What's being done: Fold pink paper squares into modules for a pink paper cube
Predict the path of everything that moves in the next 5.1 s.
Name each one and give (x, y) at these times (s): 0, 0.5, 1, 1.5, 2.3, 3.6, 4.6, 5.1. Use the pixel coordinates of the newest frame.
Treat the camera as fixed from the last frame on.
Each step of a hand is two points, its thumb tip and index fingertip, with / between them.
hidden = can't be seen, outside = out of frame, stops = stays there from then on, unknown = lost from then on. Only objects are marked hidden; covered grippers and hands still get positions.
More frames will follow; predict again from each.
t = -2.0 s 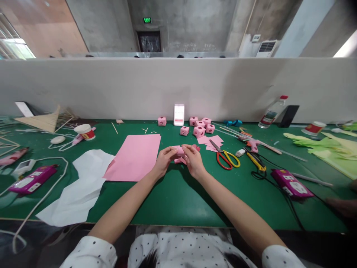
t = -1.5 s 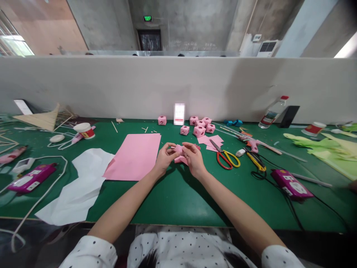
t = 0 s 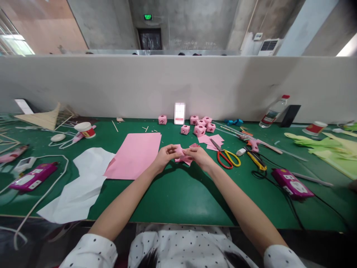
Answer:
left hand: (182, 154)/(179, 149) (180, 151)/(177, 148) (175, 144)/(171, 144) (175, 144)/(172, 145) (175, 144)/(172, 146) (180, 150)/(178, 152) stops

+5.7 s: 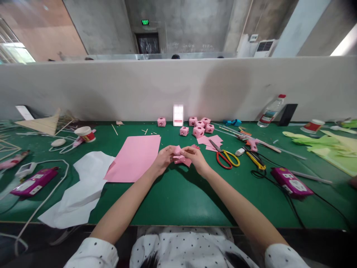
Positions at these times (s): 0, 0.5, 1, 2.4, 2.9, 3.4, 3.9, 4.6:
left hand: (176, 148)/(176, 150) (182, 154)/(179, 156) (179, 152)/(179, 153) (180, 154)/(180, 153) (180, 153)/(180, 153) (178, 151)/(180, 149) (176, 152)/(180, 148) (179, 153)/(180, 144)
right hand: (180, 151)/(180, 152) (182, 150)/(183, 154) (182, 151)/(180, 148) (181, 150)/(180, 149) (181, 151)/(179, 150) (185, 148)/(185, 144) (182, 150)/(179, 151) (185, 148)/(185, 150)

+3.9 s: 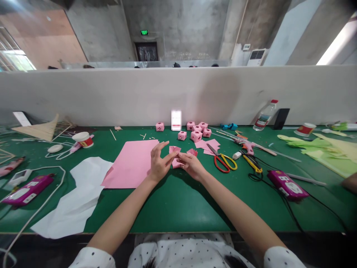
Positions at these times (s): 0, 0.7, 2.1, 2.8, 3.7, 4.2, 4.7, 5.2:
left hand: (174, 156)/(178, 152) (177, 158)/(178, 149) (175, 157)/(172, 163) (176, 158)/(175, 165) (177, 157)/(176, 166) (175, 155)/(176, 156) (175, 156)/(174, 158) (177, 156)/(178, 154)
right hand: (180, 154)/(176, 155) (182, 153)/(183, 154) (179, 156)/(182, 164) (181, 157)/(184, 164) (179, 158)/(182, 165) (181, 160)/(185, 166) (178, 159)/(184, 166) (178, 159)/(181, 161)

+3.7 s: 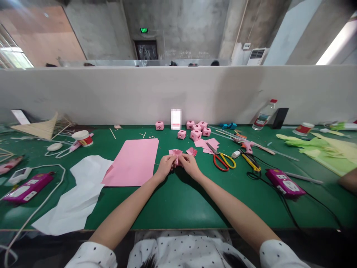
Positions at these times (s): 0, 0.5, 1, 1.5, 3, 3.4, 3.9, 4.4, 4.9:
folded pink paper module: (176, 153) (175, 155) (175, 154) (175, 155) (175, 151) (173, 151) (174, 153) (174, 153) (172, 147)
small creased pink paper piece: (192, 152) (192, 152) (192, 152) (192, 152) (190, 151) (187, 148) (185, 150) (184, 152) (194, 151)
left hand: (177, 155)/(176, 164) (175, 153)/(176, 154) (174, 154)/(174, 157) (176, 155)/(177, 152) (176, 154)/(175, 147) (172, 150)/(170, 147) (172, 152)/(171, 149) (177, 152)/(180, 153) (174, 149)/(172, 149)
right hand: (179, 156)/(182, 164) (181, 159)/(184, 165) (178, 157)/(184, 164) (178, 157)/(180, 159) (193, 148)/(193, 149) (189, 148)/(187, 146) (187, 149)/(186, 147) (185, 154)/(180, 153) (180, 149)/(178, 153)

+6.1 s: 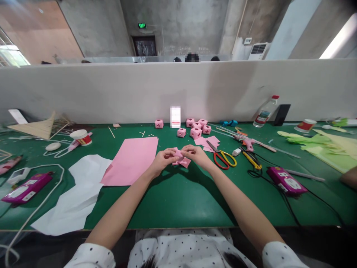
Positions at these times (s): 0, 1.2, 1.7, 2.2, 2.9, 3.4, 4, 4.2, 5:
folded pink paper module: (177, 153) (175, 152) (166, 145) (172, 153) (177, 155) (177, 154) stops
left hand: (179, 159)/(178, 157) (178, 161)/(177, 160) (165, 145)/(163, 140) (170, 150)/(170, 147) (175, 152)/(174, 150) (176, 153)/(174, 150) (174, 152)/(172, 148) stops
right hand: (181, 152)/(181, 154) (175, 159)/(177, 159) (180, 154)/(179, 156) (180, 159)/(180, 159) (183, 156)/(182, 155) (182, 152)/(180, 147) (194, 133)/(202, 124) (195, 132)/(201, 122) (190, 140)/(189, 138)

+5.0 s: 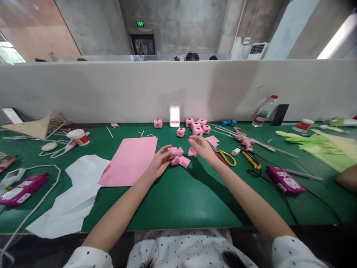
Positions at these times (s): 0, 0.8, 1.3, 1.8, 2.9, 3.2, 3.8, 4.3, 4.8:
left hand: (172, 152)/(171, 147) (171, 150)/(170, 146) (173, 152)/(171, 148) (178, 156)/(175, 150) (181, 165)/(182, 160) (181, 163)/(182, 162) (175, 154)/(177, 155) (176, 155)/(173, 151) (176, 155)/(175, 150)
right hand: (190, 140)/(189, 138) (191, 151)/(192, 142) (192, 155)/(189, 152) (189, 152)/(187, 149) (192, 154)/(186, 153) (199, 152)/(193, 153) (182, 154)/(181, 157) (183, 151)/(182, 148) (178, 155)/(178, 150)

